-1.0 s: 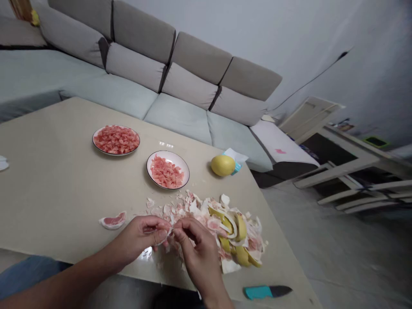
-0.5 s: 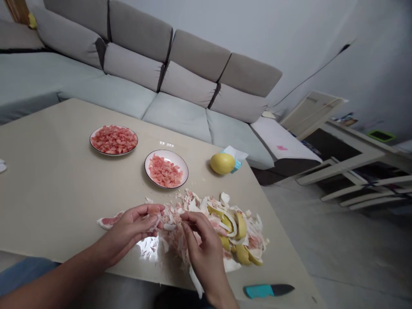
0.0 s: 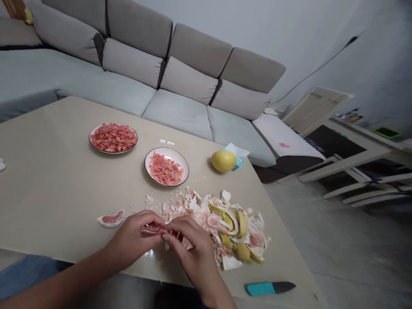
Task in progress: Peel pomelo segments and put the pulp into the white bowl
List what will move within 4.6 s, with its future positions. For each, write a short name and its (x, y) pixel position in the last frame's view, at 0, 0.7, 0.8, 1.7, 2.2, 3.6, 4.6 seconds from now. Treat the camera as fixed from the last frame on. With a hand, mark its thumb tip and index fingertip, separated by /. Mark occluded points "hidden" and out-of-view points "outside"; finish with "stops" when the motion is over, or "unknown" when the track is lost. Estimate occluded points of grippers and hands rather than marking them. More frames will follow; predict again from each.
partly peeled pink pomelo segment: (153, 229) (146, 217) (144, 211) (137, 203) (137, 203) (143, 214) (150, 221)
left hand: (164, 235)/(167, 232) (162, 219)/(161, 219) (159, 214)/(158, 211) (153, 200)/(150, 202) (152, 202)/(152, 200) (160, 217)/(157, 213) (155, 220)/(164, 221)
right hand: (165, 236)/(163, 230) (171, 207)/(168, 212) (166, 201)/(163, 206) (162, 193)/(161, 197) (168, 168)/(170, 166) (163, 214)/(164, 215) (158, 223)/(157, 221)

